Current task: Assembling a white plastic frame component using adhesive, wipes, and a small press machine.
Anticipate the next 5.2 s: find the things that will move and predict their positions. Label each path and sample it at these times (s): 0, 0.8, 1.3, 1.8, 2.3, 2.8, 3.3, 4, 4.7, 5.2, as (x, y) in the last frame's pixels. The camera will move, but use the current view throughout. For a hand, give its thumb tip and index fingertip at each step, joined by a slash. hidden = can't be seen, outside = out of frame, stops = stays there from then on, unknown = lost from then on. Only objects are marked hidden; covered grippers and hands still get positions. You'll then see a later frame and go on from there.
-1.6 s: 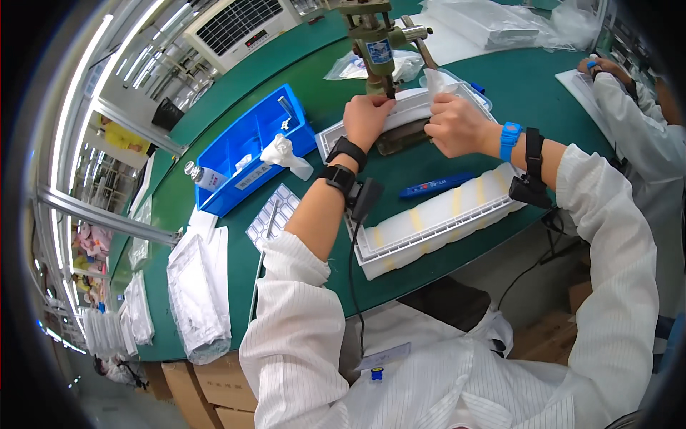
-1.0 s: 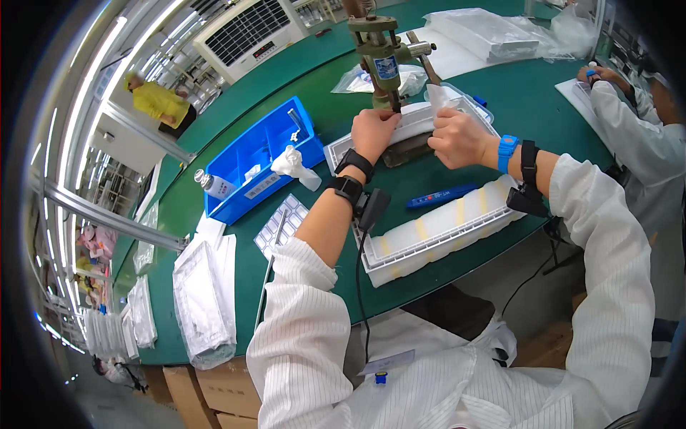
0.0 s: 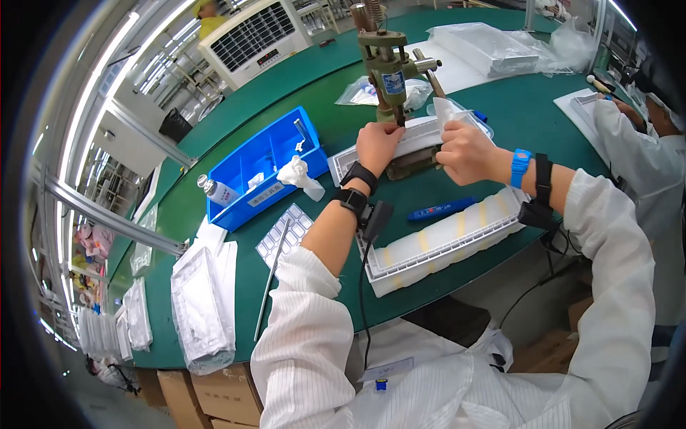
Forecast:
white rectangular plastic frame: (434, 187) (445, 196) (435, 201) (459, 214) (488, 232) (471, 223) (439, 205) (428, 208) stops
hand press lever with cloth-wrapped handle: (439, 93) (420, 38) stops
small black metal pin: hidden (382, 142) (362, 158) (364, 176) (370, 333) (382, 310) (405, 311) (372, 204) (397, 123) (233, 242)
left hand: (404, 128)/(398, 126) (383, 145)/(379, 141) (366, 160)/(362, 154) (363, 174)/(367, 169) (362, 330)/(370, 327) (378, 316)/(386, 311) (404, 315)/(405, 308) (368, 215)/(370, 210) (397, 128)/(393, 127) (226, 249)/(235, 235)
right hand: (451, 161)/(457, 161) outside/(394, 3) (549, 178)/(542, 183) (563, 198)/(552, 202) (560, 147)/(549, 151) (508, 118)/(498, 126) (465, 115)/(458, 120) (470, 53)/(469, 59) outside unknown

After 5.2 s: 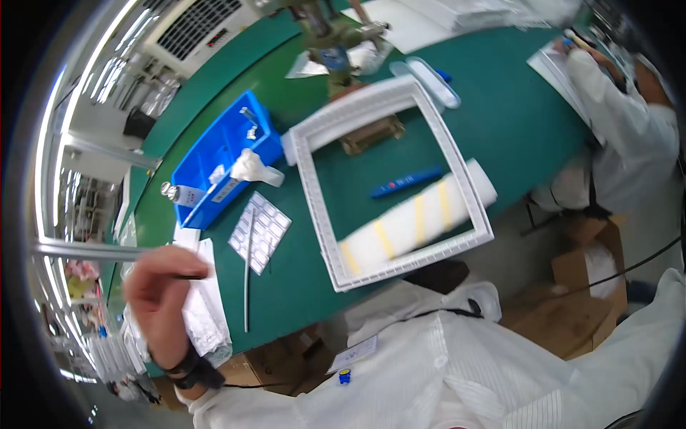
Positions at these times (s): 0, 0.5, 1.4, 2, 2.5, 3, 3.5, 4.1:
small black metal pin: (191, 277) (253, 293) (334, 306) (338, 307) hidden hidden hidden hidden
left hand: (187, 284)/(190, 271) (183, 302)/(190, 287) (332, 308)/(333, 306) (335, 314)/(341, 312) (349, 346)/(348, 344) (371, 361)/(368, 357) (369, 366)/(366, 360) (332, 342)/(334, 334)

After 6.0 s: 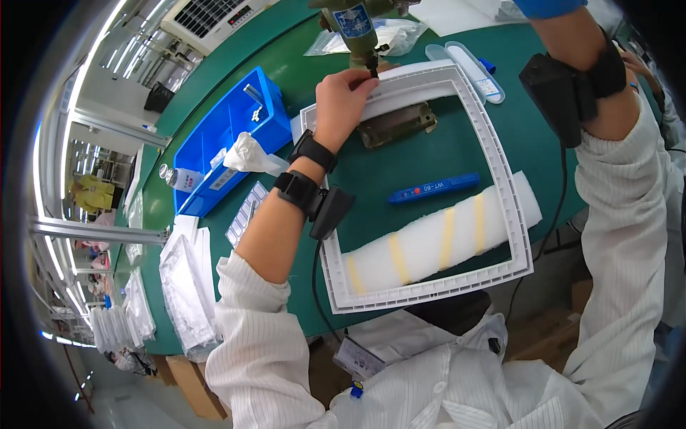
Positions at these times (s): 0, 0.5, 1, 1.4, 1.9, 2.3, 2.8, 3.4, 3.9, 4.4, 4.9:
hand press lever with cloth-wrapped handle: hidden hidden hidden hidden (445, 18) (435, 17) (436, 21) (442, 40) (437, 51) (439, 51) (437, 43)

